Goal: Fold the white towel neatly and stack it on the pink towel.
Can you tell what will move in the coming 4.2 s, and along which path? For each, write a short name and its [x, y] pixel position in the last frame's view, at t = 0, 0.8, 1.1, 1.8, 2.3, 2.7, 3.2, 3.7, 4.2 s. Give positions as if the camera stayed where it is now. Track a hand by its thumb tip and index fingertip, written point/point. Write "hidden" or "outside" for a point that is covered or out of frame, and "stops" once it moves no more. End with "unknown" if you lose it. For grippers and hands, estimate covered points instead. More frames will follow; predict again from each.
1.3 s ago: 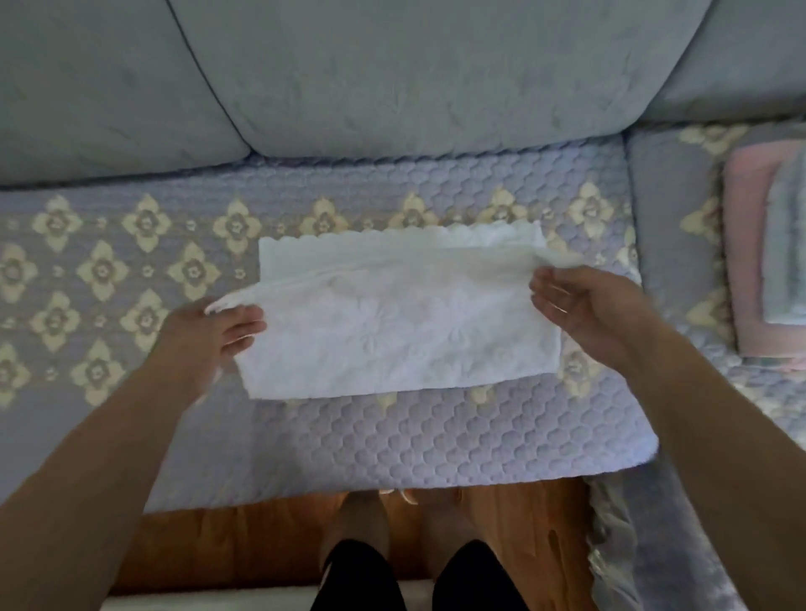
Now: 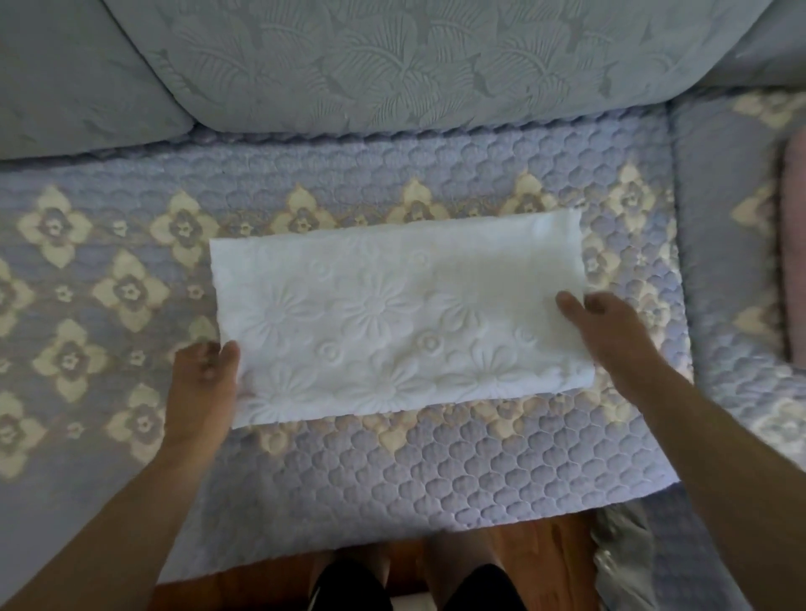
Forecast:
white embossed towel with scalloped edge: [401, 317] [418, 329] [418, 329] [410, 324] [468, 322] [512, 311] [493, 310] [499, 322] outside
left hand: [236, 345]/[224, 373] [422, 331]/[407, 286] [331, 302]/[304, 266] [262, 317]/[267, 319] [446, 342]/[434, 275] [479, 326]/[473, 279] [496, 328]/[481, 280] [471, 371]/[458, 364] outside
right hand: [558, 293]/[568, 306] [466, 289]/[491, 246] [510, 270]/[532, 233] [382, 321]/[396, 278] [512, 317]/[480, 275] [571, 301]/[584, 244] [533, 280]/[557, 242] [558, 322]/[560, 331] outside

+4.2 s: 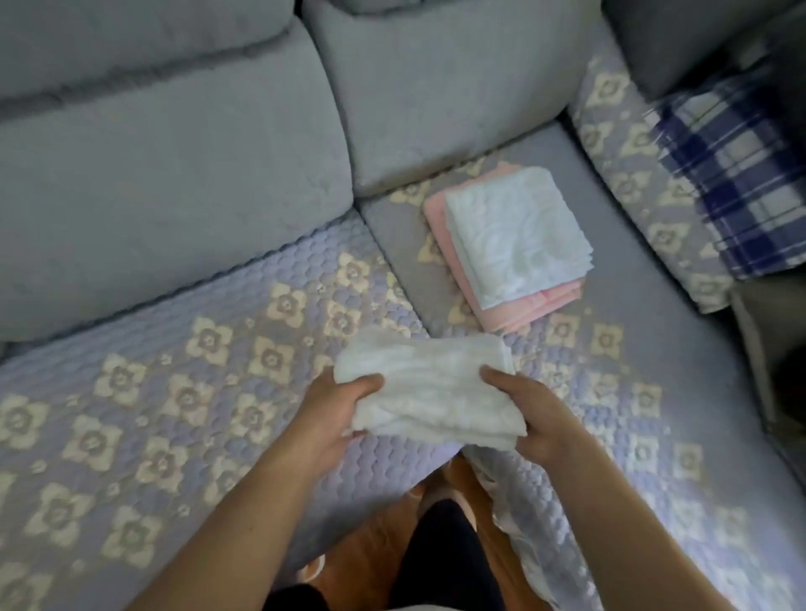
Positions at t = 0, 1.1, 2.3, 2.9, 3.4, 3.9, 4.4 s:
white embossed towel with scalloped edge: [431, 388] [532, 227] [477, 359] outside hidden hidden hidden
stack of folded pink and pale blue towels: [510, 248] [510, 248] [517, 471] outside hidden hidden hidden
left hand: [385, 379]/[382, 367] [510, 218]/[473, 222] [439, 363]/[423, 365] unknown
right hand: [479, 371]/[469, 373] [568, 189]/[562, 198] [518, 308]/[489, 330] outside unknown

